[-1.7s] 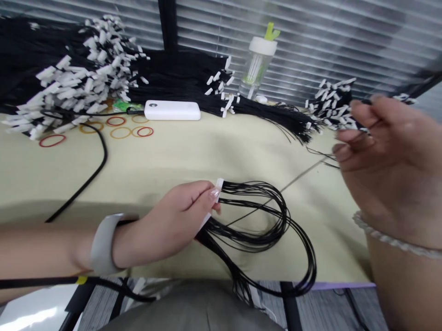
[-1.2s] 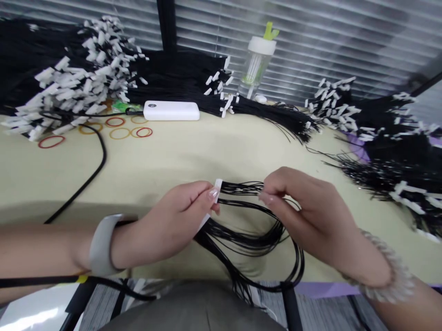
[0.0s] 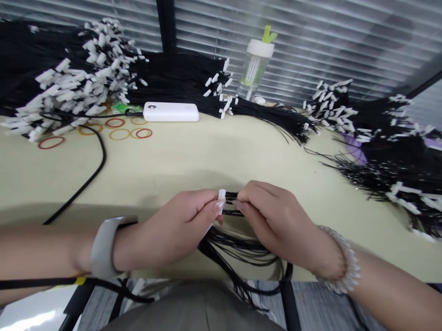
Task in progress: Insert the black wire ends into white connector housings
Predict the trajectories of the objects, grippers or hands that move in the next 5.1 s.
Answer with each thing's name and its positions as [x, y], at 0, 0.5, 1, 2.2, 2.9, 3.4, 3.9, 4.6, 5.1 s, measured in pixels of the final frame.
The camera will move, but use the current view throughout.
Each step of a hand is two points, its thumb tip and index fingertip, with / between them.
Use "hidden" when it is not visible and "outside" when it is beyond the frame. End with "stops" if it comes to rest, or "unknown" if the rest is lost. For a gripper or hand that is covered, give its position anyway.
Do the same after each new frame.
black wire harness with white connectors: [236, 243] [237, 243] [234, 233] [217, 217] [223, 228] [237, 234] [235, 240] [235, 240] [236, 245]
left hand: [222, 200]/[215, 222] [222, 200]/[217, 222] [214, 185]/[210, 208] [211, 179]/[207, 202] [215, 188]/[210, 210] [215, 192]/[210, 213] [216, 189]/[212, 214] [216, 187]/[211, 216] [222, 197]/[215, 221]
right hand: [243, 206]/[241, 211] [241, 206]/[238, 211] [247, 213]/[261, 200] [230, 235]/[246, 250] [247, 241]/[254, 252] [338, 143]/[335, 125] [272, 195]/[273, 186] [257, 208]/[253, 211] [249, 212]/[246, 217]

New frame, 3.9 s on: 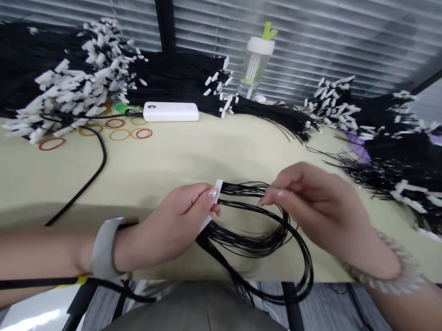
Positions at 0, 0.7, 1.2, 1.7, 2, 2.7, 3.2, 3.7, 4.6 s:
black wire harness with white connectors: [237, 241] [236, 241] [238, 246] [237, 244] [235, 242] [227, 232] [218, 225] [223, 230] [237, 236]
left hand: [217, 190]/[213, 214] [217, 188]/[212, 216] [224, 197]/[216, 221] [224, 195]/[215, 219] [219, 190]/[211, 213] [216, 185]/[212, 208] [216, 184]/[212, 207] [217, 188]/[215, 210] [217, 191]/[215, 213]
right hand: [274, 195]/[275, 186] [259, 208]/[255, 211] [250, 213]/[248, 217] [245, 209]/[250, 203] [256, 211]/[267, 206] [247, 244]/[270, 251] [232, 250]/[241, 260] [251, 250]/[252, 259] [354, 142]/[364, 110]

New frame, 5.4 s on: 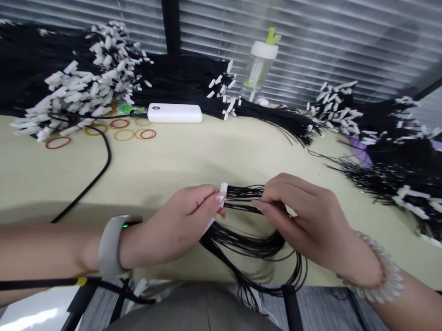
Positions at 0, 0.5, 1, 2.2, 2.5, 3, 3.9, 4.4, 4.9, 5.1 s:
black wire harness with white connectors: [240, 242] [240, 241] [240, 241] [240, 242] [240, 247] [239, 243] [237, 236] [239, 235] [236, 236] [234, 235]
left hand: [223, 195]/[220, 217] [223, 195]/[220, 216] [223, 195]/[219, 216] [224, 194]/[220, 218] [227, 202]/[220, 223] [225, 197]/[219, 220] [223, 194]/[218, 215] [218, 188]/[215, 210] stops
right hand: [266, 209]/[265, 210] [267, 213]/[275, 219] [263, 209]/[271, 216] [262, 206]/[268, 213] [250, 215]/[250, 219] [242, 209]/[241, 212] [244, 199]/[243, 205] [265, 215]/[295, 215] [254, 228]/[270, 230] [253, 255]/[279, 262]

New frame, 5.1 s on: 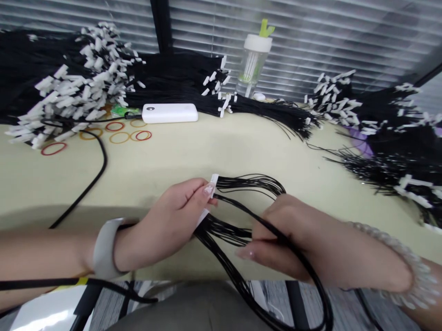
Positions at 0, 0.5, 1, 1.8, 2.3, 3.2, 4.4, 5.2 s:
black wire harness with white connectors: [231, 233] [218, 225] [217, 224] [238, 230] [236, 231] [234, 240] [234, 247] [235, 253]
left hand: [214, 185]/[210, 208] [215, 186]/[209, 207] [215, 187]/[208, 209] [214, 186]/[210, 208] [212, 184]/[211, 208] [213, 186]/[209, 214] [217, 188]/[209, 217] [221, 194]/[212, 222]
right hand: [250, 252]/[277, 258] [226, 245]/[246, 262] [228, 245]/[248, 261] [340, 121]/[330, 103] [274, 181]/[272, 182] [261, 205]/[266, 211] [256, 214]/[258, 220] [250, 217]/[251, 221]

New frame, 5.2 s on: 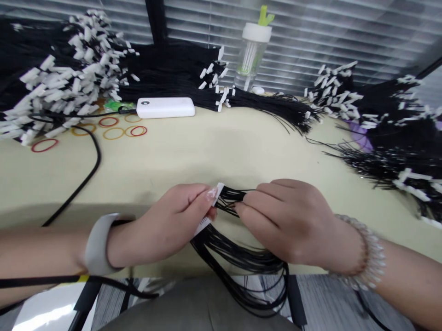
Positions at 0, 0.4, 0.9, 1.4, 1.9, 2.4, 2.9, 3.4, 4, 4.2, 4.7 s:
black wire harness with white connectors: [232, 249] [231, 249] [229, 249] [230, 251] [235, 244] [235, 243] [232, 239] [232, 241] [233, 248] stops
left hand: [218, 190]/[208, 218] [218, 190]/[208, 218] [218, 192]/[208, 218] [220, 193]/[207, 220] [215, 185]/[207, 214] [215, 185]/[207, 214] [210, 183]/[203, 211] [213, 183]/[205, 212] [218, 190]/[207, 217] stops
right hand: [247, 213]/[248, 217] [245, 216]/[247, 218] [239, 218]/[243, 219] [244, 214]/[246, 221] [265, 203]/[272, 204] [272, 189]/[266, 199] [276, 207]/[279, 217] [277, 219]/[272, 232] [241, 213]/[236, 208] [241, 210]/[237, 207] [245, 210]/[249, 210]

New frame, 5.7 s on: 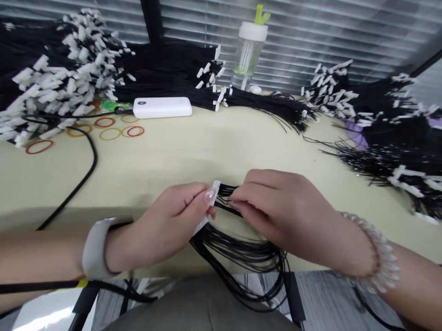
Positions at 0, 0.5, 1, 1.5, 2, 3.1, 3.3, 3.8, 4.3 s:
right hand: [243, 203]/[239, 206] [245, 207]/[246, 215] [239, 205]/[239, 210] [235, 204]/[234, 210] [249, 204]/[239, 206] [248, 203]/[239, 207] [240, 202]/[240, 206] [232, 203]/[241, 206] [237, 198]/[235, 201]

